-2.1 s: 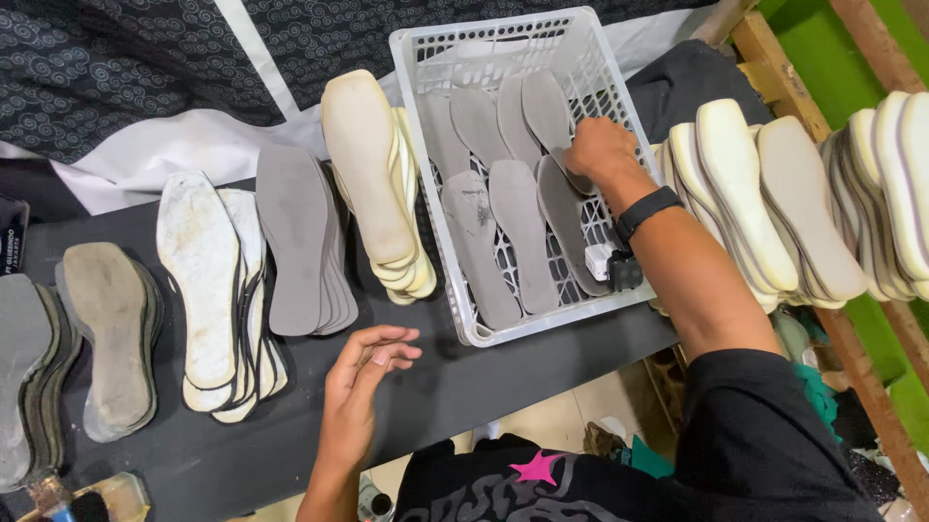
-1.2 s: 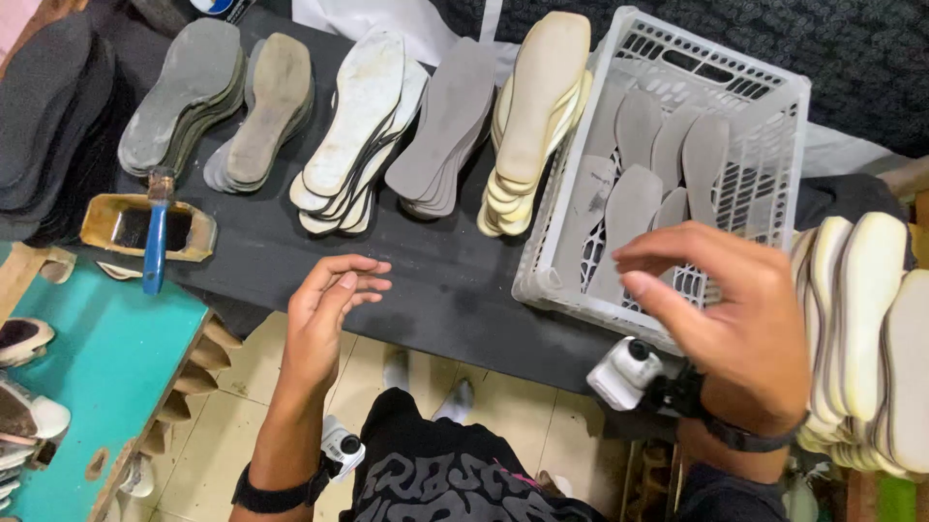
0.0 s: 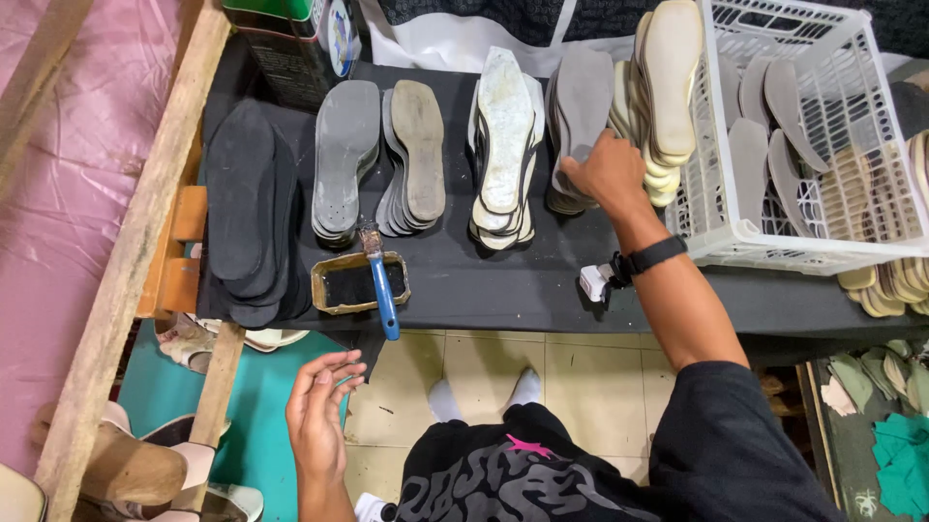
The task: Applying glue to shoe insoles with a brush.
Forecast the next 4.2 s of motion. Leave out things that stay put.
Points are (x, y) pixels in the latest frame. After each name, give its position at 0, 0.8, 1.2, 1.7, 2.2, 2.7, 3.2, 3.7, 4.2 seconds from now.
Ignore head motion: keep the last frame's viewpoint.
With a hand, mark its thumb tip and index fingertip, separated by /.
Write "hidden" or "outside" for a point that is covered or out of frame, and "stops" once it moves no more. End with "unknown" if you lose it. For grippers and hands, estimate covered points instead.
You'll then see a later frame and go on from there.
gray foam insole: (582, 119) (339, 307) (331, 351) (352, 359) (353, 358) (355, 355) (348, 347) (353, 337) (361, 332)
blue-handled glue brush: (380, 281) (380, 281) (380, 281) (388, 277) (430, 274) (409, 295) (423, 283) stops
left hand: (324, 371)/(342, 358) (337, 321)/(355, 283) (280, 369)/(332, 321) (292, 383)/(345, 340) (291, 377)/(345, 341) (290, 374)/(345, 339) (275, 373)/(338, 323) (283, 359)/(341, 306) (284, 346)/(342, 298)
right hand: (566, 163)/(607, 143) (406, 374)/(405, 334) (425, 341)/(394, 317) (418, 321)/(380, 317) (433, 284)/(439, 272) (408, 306)/(409, 294) (422, 291)/(430, 278) (419, 292)/(424, 282) (425, 288)/(423, 282)

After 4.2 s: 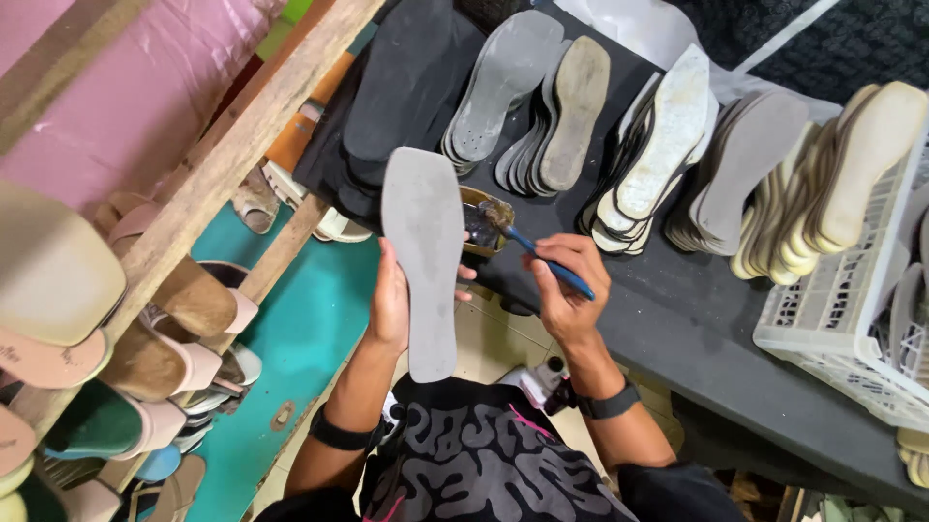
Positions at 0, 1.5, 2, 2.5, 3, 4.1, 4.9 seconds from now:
gray foam insole: (427, 261) (499, 251) (504, 236) (519, 224) (510, 182) (542, 145) (580, 236)
blue-handled glue brush: (534, 251) (600, 280) (594, 318) (612, 349) (627, 375) (677, 355) (802, 266)
left hand: (376, 237)/(445, 220) (471, 219)/(522, 227) (470, 202)/(520, 192) (480, 189)/(540, 183) (461, 154)/(531, 133) (494, 117)/(563, 107) (547, 203)/(608, 214)
right hand: (533, 255)/(536, 248) (565, 294)/(570, 286) (550, 330)/(559, 321) (562, 356)/(574, 352) (565, 379)/(579, 373) (612, 354)/(626, 352) (741, 260)/(764, 258)

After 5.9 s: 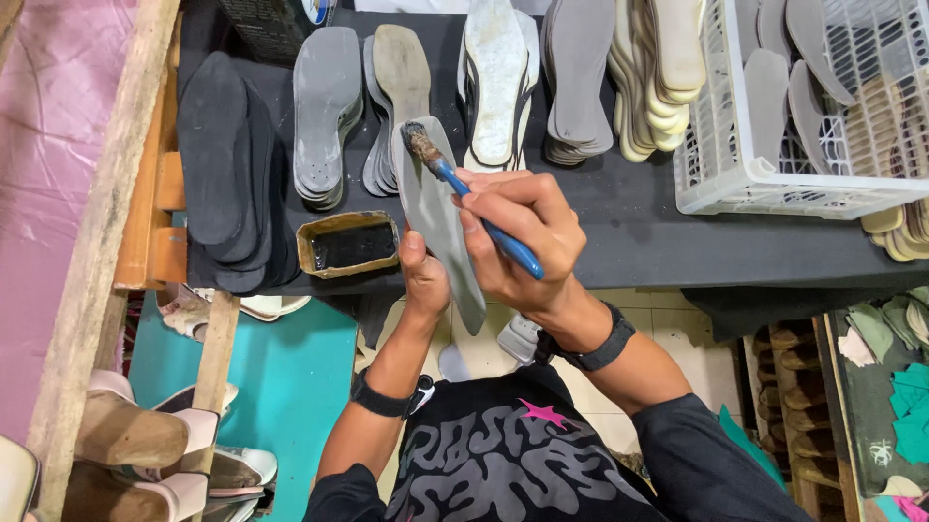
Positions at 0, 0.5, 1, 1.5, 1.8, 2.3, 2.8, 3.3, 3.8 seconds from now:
gray foam insole: (440, 220) (426, 223) (446, 232) (444, 236) (444, 247) (452, 251) (456, 255) (468, 258) (505, 252)
blue-handled glue brush: (467, 194) (446, 251) (502, 184) (516, 188) (476, 222) (499, 221) (490, 294) (498, 258) (570, 249)
left hand: (408, 232)/(435, 195) (381, 222)/(435, 209) (410, 228)/(467, 213) (398, 230)/(462, 211) (402, 238)/(444, 215) (406, 227)/(471, 223) (381, 239)/(470, 236) (436, 237)/(472, 229) (460, 216)/(520, 227)
right hand: (468, 202)/(471, 194) (448, 263)/(450, 252) (502, 187)/(506, 177) (516, 190)/(524, 182) (481, 231)/(484, 225) (496, 236)/(501, 229) (499, 315)/(494, 305) (507, 284)/(499, 270) (565, 267)/(574, 260)

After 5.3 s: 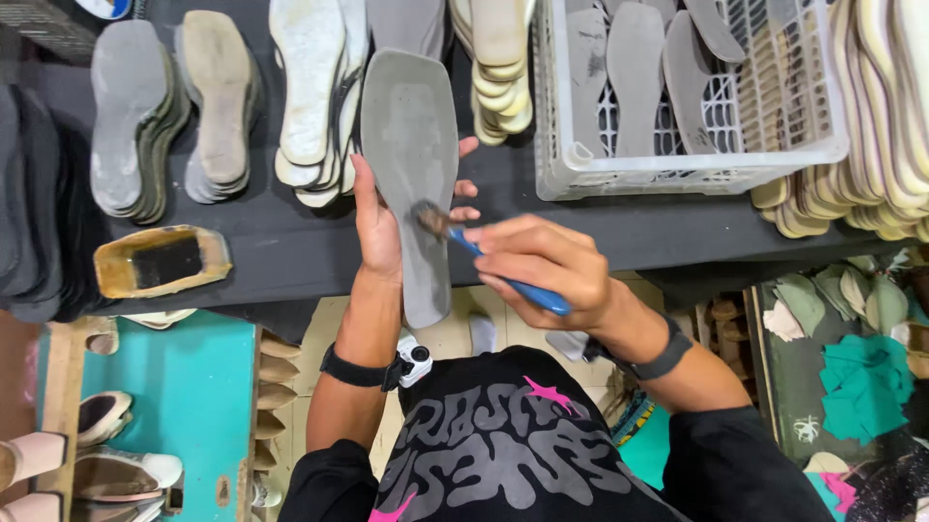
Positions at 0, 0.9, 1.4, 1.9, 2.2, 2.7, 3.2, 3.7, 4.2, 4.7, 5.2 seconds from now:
gray foam insole: (415, 184) (367, 165) (368, 179) (321, 168) (334, 167) (322, 174) (318, 171) (326, 181) (344, 184) (415, 216) (369, 222)
blue-handled glue brush: (486, 257) (437, 309) (429, 319) (474, 277) (431, 302) (464, 334) (474, 334) (465, 334) (440, 304) (478, 251) (424, 294)
left hand: (344, 156)/(443, 125) (293, 146)/(391, 106) (288, 156)/(391, 118) (245, 169)/(324, 106) (255, 164)/(344, 105) (241, 168)/(330, 108) (236, 171)/(321, 106) (246, 178)/(327, 115) (261, 178)/(351, 117) (340, 193)/(440, 157) (296, 194)/(405, 172)
right hand: (484, 274)/(484, 265) (444, 330)/(437, 320) (432, 325)/(430, 322) (475, 271)/(472, 270) (440, 313)/(434, 306) (461, 339)/(461, 337) (470, 348)/(469, 342) (469, 349)/(461, 346) (444, 317)/(441, 314) (473, 261)/(472, 252) (423, 308)/(420, 304)

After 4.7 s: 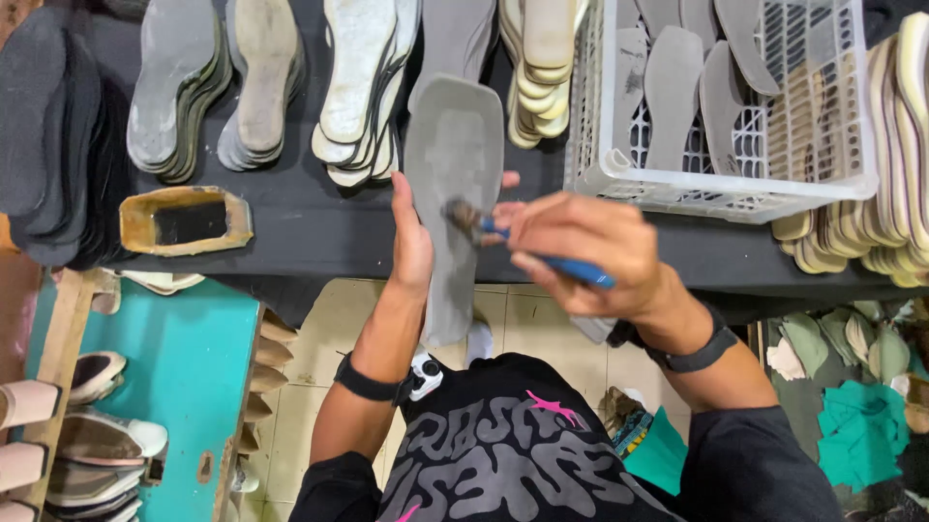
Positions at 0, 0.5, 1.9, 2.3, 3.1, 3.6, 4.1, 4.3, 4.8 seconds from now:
gray foam insole: (451, 206) (404, 207) (334, 241) (333, 244) (338, 248) (345, 231) (371, 221) (406, 214) (484, 209)
blue-handled glue brush: (523, 245) (460, 282) (332, 259) (299, 271) (323, 238) (309, 264) (373, 225) (429, 237) (538, 245)
left hand: (381, 173)/(482, 150) (337, 170)/(444, 162) (292, 184)/(374, 209) (291, 190)/(369, 213) (302, 194)/(374, 239) (303, 172)/(369, 183) (337, 163)/(411, 182) (366, 152)/(436, 173) (451, 151)/(505, 172)
right hand: (515, 255)/(517, 244) (457, 296)/(455, 291) (334, 259)/(334, 258) (292, 278)/(295, 270) (321, 246)/(316, 244) (308, 276)/(297, 266) (368, 238)/(368, 222) (421, 253)/(418, 247) (538, 264)/(540, 244)

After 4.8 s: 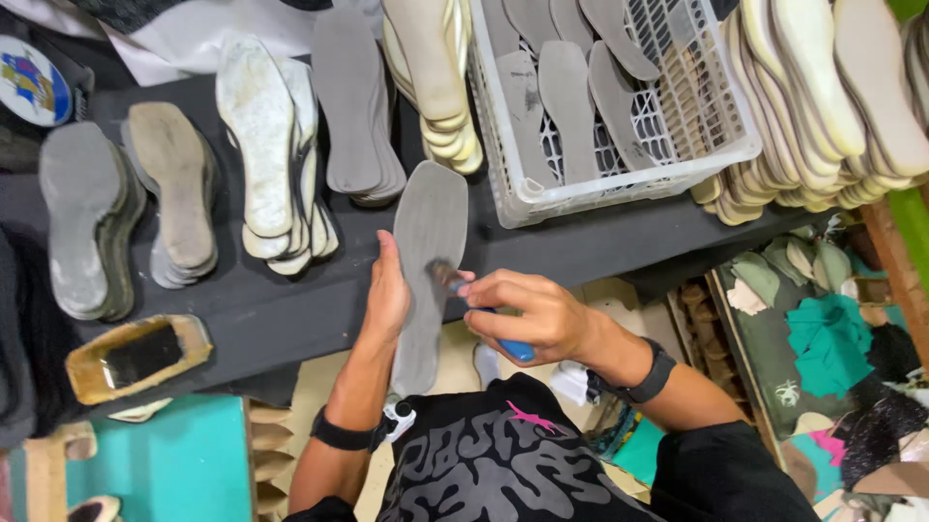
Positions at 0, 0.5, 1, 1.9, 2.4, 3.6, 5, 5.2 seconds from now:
gray foam insole: (427, 273) (473, 288) (486, 297) (425, 327) (392, 313) (212, 314) (138, 341) (135, 340)
blue-handled glue brush: (479, 309) (543, 277) (554, 259) (499, 380) (486, 417) (287, 474) (215, 474) (200, 451)
left hand: (378, 234)/(437, 230) (428, 254)/(486, 252) (440, 270)/(493, 259) (363, 307)/(418, 285) (333, 307)/(397, 276) (126, 327)/(227, 271) (36, 351)/(153, 290) (38, 347)/(158, 289)
right hand: (485, 324)/(479, 310) (545, 282)/(543, 275) (555, 259)/(558, 257) (503, 393)/(499, 392) (487, 421)/(481, 421) (302, 492)/(286, 495) (217, 485)/(212, 483) (209, 457)/(200, 456)

